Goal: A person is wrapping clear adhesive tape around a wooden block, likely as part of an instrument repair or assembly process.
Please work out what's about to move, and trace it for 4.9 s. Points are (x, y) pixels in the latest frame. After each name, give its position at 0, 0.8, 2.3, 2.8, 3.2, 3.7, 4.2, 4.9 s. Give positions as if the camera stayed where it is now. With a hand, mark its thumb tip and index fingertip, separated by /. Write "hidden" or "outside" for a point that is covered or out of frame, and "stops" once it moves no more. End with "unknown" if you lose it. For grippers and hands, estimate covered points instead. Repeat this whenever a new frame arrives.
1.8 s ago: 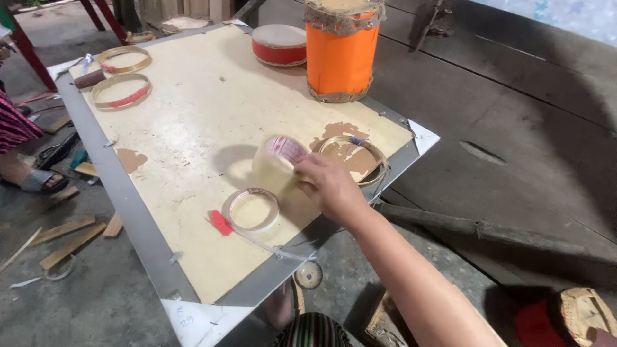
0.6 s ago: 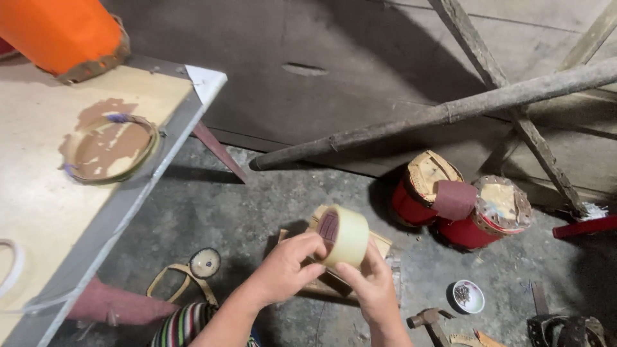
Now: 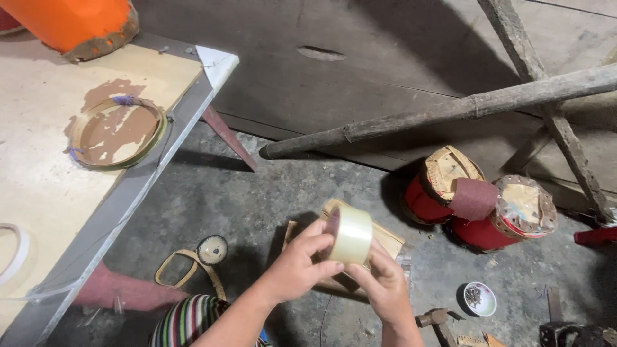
roll of clear packing tape: (349, 235) (341, 248) (315, 240) (326, 243) (324, 245) (328, 246) (329, 250) (323, 259)
left hand: (344, 265)/(341, 262) (330, 260)/(321, 265) (329, 265)/(328, 274) (335, 268)/(329, 277) (331, 266)/(326, 273) (337, 268)/(329, 276) (337, 275)/(332, 273) (333, 272)/(321, 271)
right hand: (350, 265)/(342, 250) (357, 261)/(362, 244) (352, 261)/(346, 266) (357, 267)/(354, 270) (342, 264)/(346, 259) (353, 259)/(352, 267) stops

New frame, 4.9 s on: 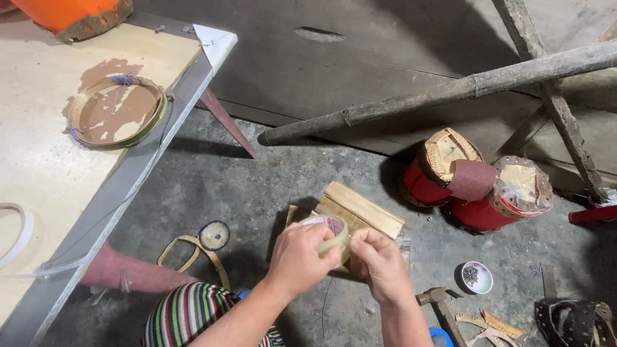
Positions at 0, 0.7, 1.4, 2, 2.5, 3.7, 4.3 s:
left hand: (335, 249)/(323, 248) (329, 232)/(316, 246) (332, 234)/(314, 248) stops
right hand: (351, 239)/(355, 249) (336, 250)/(344, 243) (336, 243)/(343, 246) (337, 243)/(344, 247) (333, 246)/(341, 247) (335, 251)/(342, 253) (337, 250)/(344, 254)

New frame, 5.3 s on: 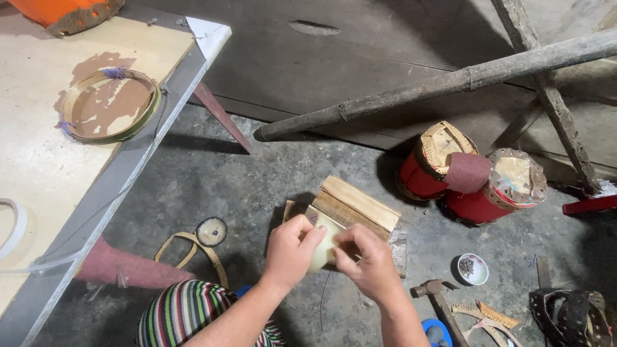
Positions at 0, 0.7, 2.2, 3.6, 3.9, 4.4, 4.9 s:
roll of clear packing tape: (321, 240) (319, 244) (316, 246) (314, 254) (312, 257) (312, 256) (312, 250)
right hand: (334, 248)/(338, 247) (334, 252)/(339, 254) (327, 254)/(339, 254) (331, 263)/(336, 261) (328, 263)/(335, 262) (332, 258)/(335, 258) (330, 255)/(332, 255)

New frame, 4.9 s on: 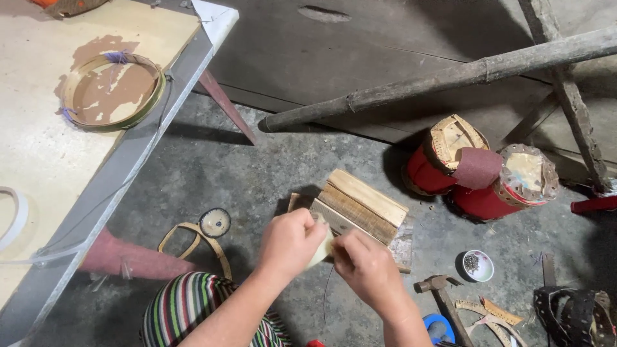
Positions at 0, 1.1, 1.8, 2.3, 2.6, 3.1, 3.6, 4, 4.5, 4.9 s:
roll of clear packing tape: (319, 245) (319, 253) (319, 254) (322, 253) (322, 253) (320, 253) (320, 249) (325, 248) (323, 243) (338, 229)
left hand: (322, 222)/(308, 239) (327, 229)/(311, 244) (331, 236)/(316, 247) (338, 240)/(317, 247) (333, 240)/(315, 248) (330, 234)/(315, 245) (328, 232)/(314, 243) (331, 231)/(318, 242) (327, 230)/(317, 240) (330, 236)/(330, 224)
right hand: (337, 250)/(339, 250) (341, 249)/(341, 255) (330, 251)/(327, 232) (340, 243)/(343, 249) (344, 242)/(347, 245) (346, 234)/(343, 242) (332, 244)/(334, 242) (345, 234)/(349, 242) (347, 232)/(351, 239) (347, 231)/(350, 235)

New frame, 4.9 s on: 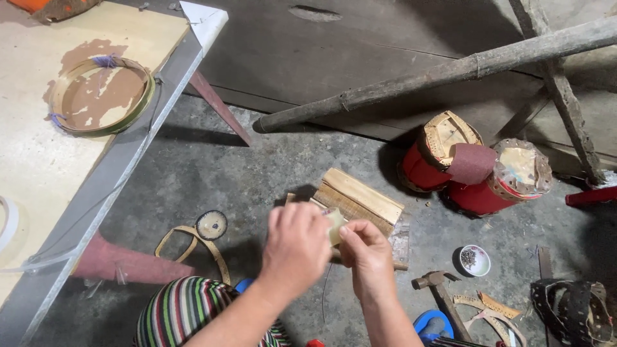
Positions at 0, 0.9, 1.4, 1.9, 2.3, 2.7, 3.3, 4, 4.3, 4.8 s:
roll of clear packing tape: (332, 227) (324, 218) (320, 230) (316, 232) (317, 237) (318, 244) (318, 243) (330, 267) (324, 257) (325, 247)
left hand: (323, 234)/(323, 223) (327, 242)/(339, 228) (323, 218)/(315, 225) (316, 208)/(310, 213) (312, 202)/(305, 211) (310, 199)/(299, 211) (311, 185)/(304, 197) (359, 186)/(350, 195) (370, 183)/(359, 186) (366, 185)/(361, 189)
right hand: (340, 229)/(343, 233) (339, 228)/(341, 223) (336, 242)/(333, 212) (312, 265)/(313, 242) (314, 268)/(317, 264) (319, 265)/(318, 265) (317, 269)/(321, 256) (334, 254)/(330, 254) (331, 246)/(327, 245) (333, 237)/(329, 237)

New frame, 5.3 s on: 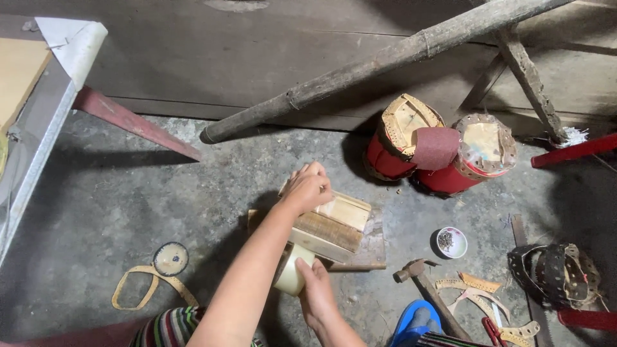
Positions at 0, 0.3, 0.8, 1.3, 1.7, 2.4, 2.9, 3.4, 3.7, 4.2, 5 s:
roll of clear packing tape: (292, 269) (294, 266) (293, 265) (291, 268) (292, 269) (296, 265) (317, 254) (334, 252) (339, 259) (347, 268) (346, 278)
wooden slat drum body: (329, 225) (329, 225) (327, 221) (327, 225) (324, 226) (321, 219) (329, 210) (331, 219) (331, 240) (335, 242) (337, 218)
left hand: (327, 194)/(323, 199) (330, 192)/(321, 198) (332, 196)/(318, 177) (338, 195)/(326, 166) (326, 188)/(306, 160) (283, 234)/(287, 224) (300, 217)/(302, 207) (305, 208)/(307, 205) (308, 222)/(308, 229) (311, 225)/(312, 230) (297, 201)/(301, 207)
right hand: (299, 260)/(298, 257) (301, 255)/(298, 250) (299, 254)/(296, 252) (298, 256)/(296, 253) (299, 258)/(297, 254) (304, 252)/(300, 251) (323, 251)/(325, 236) (333, 252)/(343, 234) (324, 266)/(340, 238) (333, 268)/(352, 247) (329, 289)/(352, 262)

